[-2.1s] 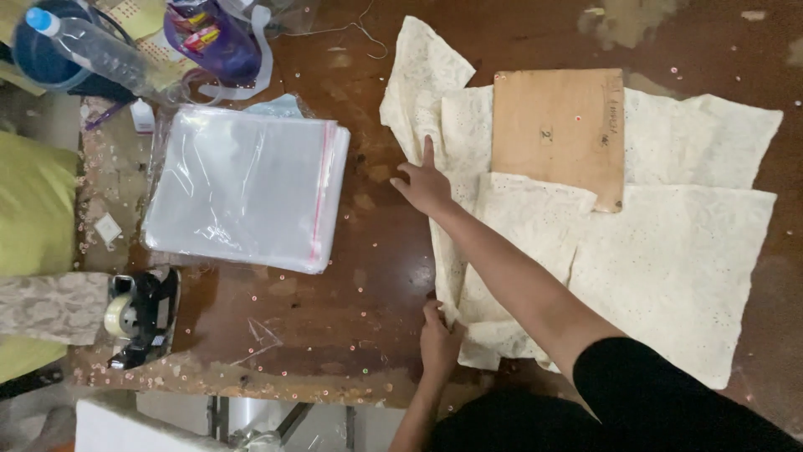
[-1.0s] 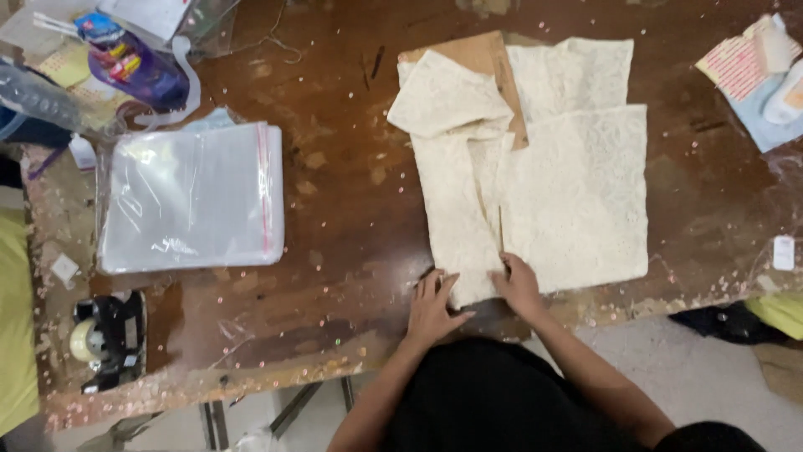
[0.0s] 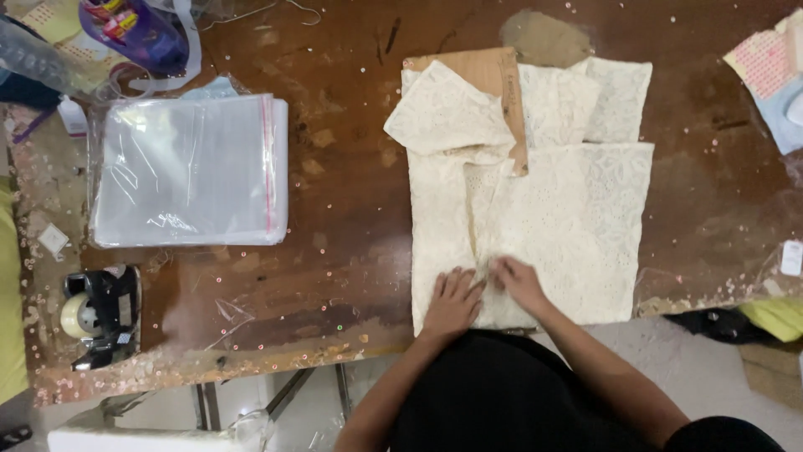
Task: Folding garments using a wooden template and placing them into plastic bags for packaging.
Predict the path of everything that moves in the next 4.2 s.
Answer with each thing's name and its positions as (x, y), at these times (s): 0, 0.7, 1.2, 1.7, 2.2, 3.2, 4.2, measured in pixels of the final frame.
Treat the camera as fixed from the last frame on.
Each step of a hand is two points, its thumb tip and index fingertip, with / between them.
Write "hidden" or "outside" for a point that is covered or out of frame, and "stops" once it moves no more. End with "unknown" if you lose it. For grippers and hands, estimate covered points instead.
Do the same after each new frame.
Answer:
cream lace garment: (524, 197) (535, 182) (534, 212) (523, 215) (539, 214) (511, 200) (518, 190)
left hand: (480, 302)/(483, 282) (485, 294)/(487, 274) (486, 305)/(487, 283) (449, 333)/(454, 328) (518, 287)/(520, 276) (464, 302)/(467, 295) (560, 266)/(545, 243)
right hand: (494, 261)/(491, 265) (509, 89)/(515, 89) (623, 182)/(623, 183) (515, 307)/(499, 285) (584, 275)/(589, 256) (462, 194)/(468, 169) (607, 148)/(609, 155)

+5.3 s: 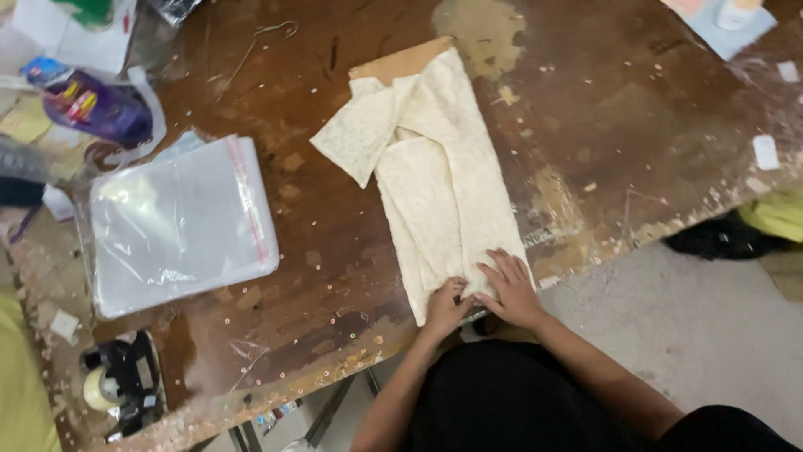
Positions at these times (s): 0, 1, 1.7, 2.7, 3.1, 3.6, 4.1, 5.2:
cream lace garment: (439, 188) (454, 204) (461, 207) (443, 193) (442, 193) (439, 194) (436, 185) (423, 157)
left hand: (474, 297)/(466, 281) (471, 323)/(466, 305) (503, 325)/(499, 308) (390, 260)/(394, 260) (359, 193)/(358, 202) (328, 275)/(322, 276) (309, 237)/(289, 224) (462, 90)/(457, 77)
right hand: (476, 293)/(475, 264) (524, 304)/(503, 285) (546, 300)/(525, 278) (538, 294)/(524, 272) (528, 279)/(523, 259) (525, 209)/(522, 197) (457, 174)/(453, 163) (416, 190)/(427, 184)

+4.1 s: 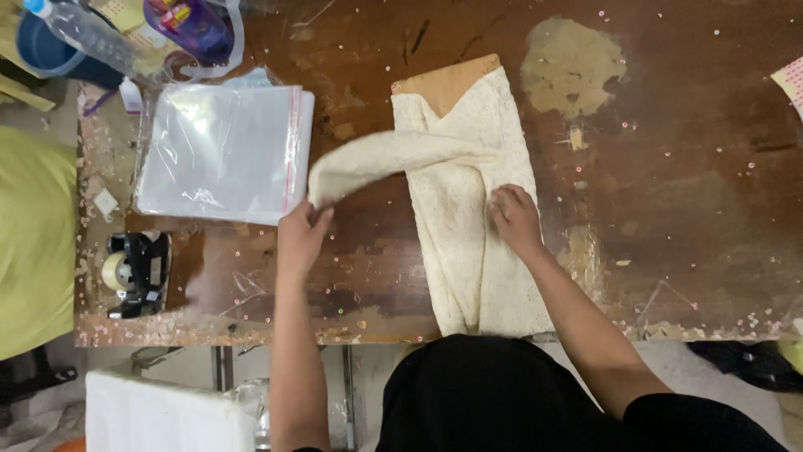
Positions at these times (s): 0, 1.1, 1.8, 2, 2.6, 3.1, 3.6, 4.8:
cream lace garment: (467, 207) (467, 172) (464, 172) (457, 184) (452, 190) (437, 127) (433, 110) (463, 213)
wooden template board: (445, 85) (445, 85) (445, 85) (445, 85) (445, 85) (445, 85) (415, 50) (484, 279)
left hand: (330, 214)/(317, 195) (530, 122)/(531, 106) (472, 167)/(466, 145) (455, 176)/(455, 155) (408, 263)/(431, 247) (387, 150)/(381, 155) (385, 107)/(374, 111) (415, 243)/(403, 236)
right hand: (493, 201)/(494, 189) (448, 200)/(463, 196) (446, 180)/(453, 165) (442, 205)/(446, 181) (512, 248)/(491, 237) (494, 122)/(500, 137) (471, 95)/(491, 100) (487, 190)/(498, 144)

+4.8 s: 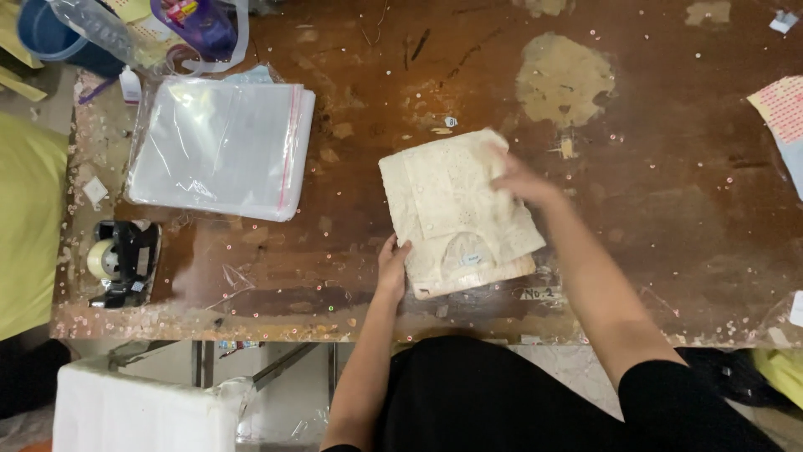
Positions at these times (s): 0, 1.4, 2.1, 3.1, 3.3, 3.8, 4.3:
cream lace garment: (458, 210) (452, 202) (447, 204) (451, 196) (449, 196) (448, 204) (460, 180)
wooden template board: (477, 276) (473, 267) (468, 280) (468, 272) (468, 272) (480, 273) (548, 275)
left hand: (409, 238)/(398, 233) (504, 127)/(496, 122) (413, 238)/(407, 235) (410, 240)/(405, 235) (404, 238)/(388, 236) (411, 248)/(383, 231) (433, 223)/(400, 222)
right hand: (483, 185)/(493, 143) (513, 191)/(519, 187) (518, 217)/(520, 219) (551, 351)/(540, 353) (540, 275)/(543, 272) (494, 268)/(495, 276) (588, 320)/(584, 326)

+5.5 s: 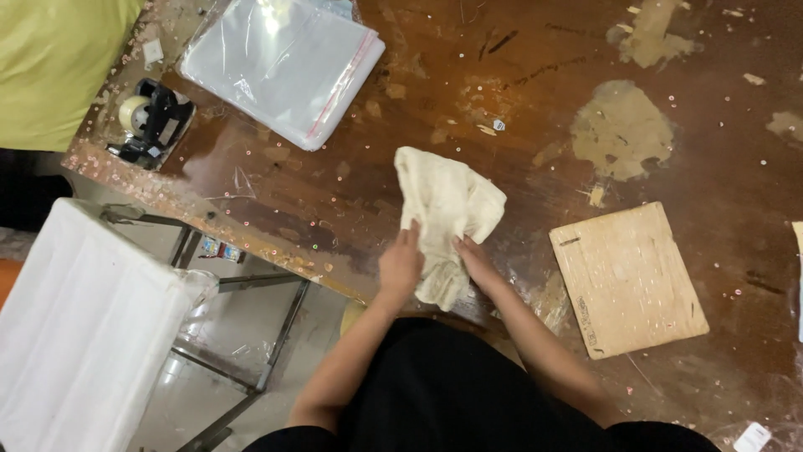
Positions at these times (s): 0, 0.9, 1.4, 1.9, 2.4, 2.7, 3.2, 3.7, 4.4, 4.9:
cream lace garment: (445, 220) (422, 200) (419, 191) (443, 232) (523, 327) (528, 333) (439, 287) (474, 275) (468, 241) (498, 244)
clear plastic bag: hidden hidden (275, 53) (373, 117) (433, 194) (446, 188) (449, 178) (461, 185) (483, 189) (496, 240)
left hand: (419, 257)/(413, 225) (315, 126)/(306, 103) (302, 110)/(309, 95) (385, 184)/(389, 175) (451, 281)/(470, 262) (486, 253)/(500, 237) (459, 244)/(475, 255) (442, 254)/(460, 253) (429, 197)/(425, 182) (460, 261)/(461, 271)
right hand: (449, 236)/(454, 234) (403, 204)/(433, 207) (400, 195)/(431, 203) (423, 237)/(452, 246) (495, 328)/(515, 340) (504, 339)/(525, 344) (441, 317)/(456, 300) (448, 291)/(470, 291) (468, 256)/(483, 264) (471, 249)/(493, 260)

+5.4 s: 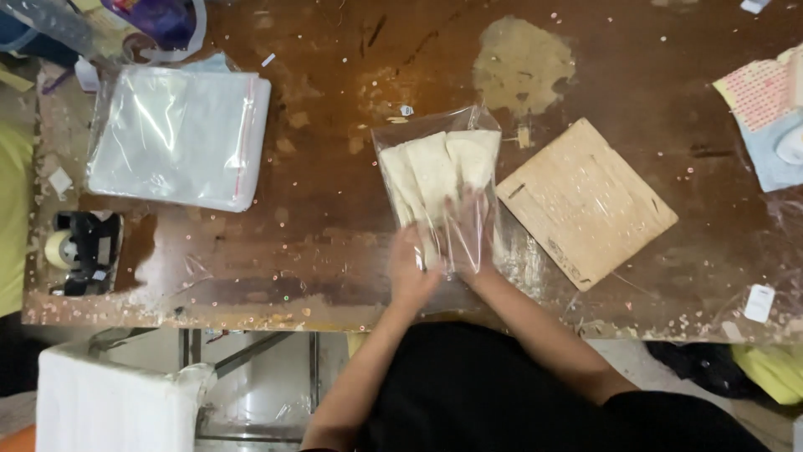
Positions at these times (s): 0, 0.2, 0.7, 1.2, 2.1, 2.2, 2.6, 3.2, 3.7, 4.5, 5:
cream lace garment: (442, 191) (452, 196) (446, 198) (442, 194) (435, 191) (436, 189) (442, 190) (441, 182) (441, 187) (439, 186) (434, 172)
left hand: (444, 266)/(430, 234) (477, 287)/(492, 256) (476, 268)/(487, 256) (474, 256)/(483, 245) (466, 258)/(478, 246) (465, 255)/(478, 243) (422, 239)/(394, 232) (482, 251)/(484, 216) (460, 253)/(472, 236) (480, 260)/(489, 248) (431, 274)/(420, 242)
right hand: (453, 220)/(454, 193) (468, 220)/(478, 187) (407, 241)/(396, 221) (437, 192)/(469, 168) (405, 245)/(398, 219) (406, 240)/(406, 212) (444, 258)/(451, 218) (470, 241)/(444, 248) (467, 260)/(464, 254) (430, 227)/(428, 208) (450, 239)/(461, 207)

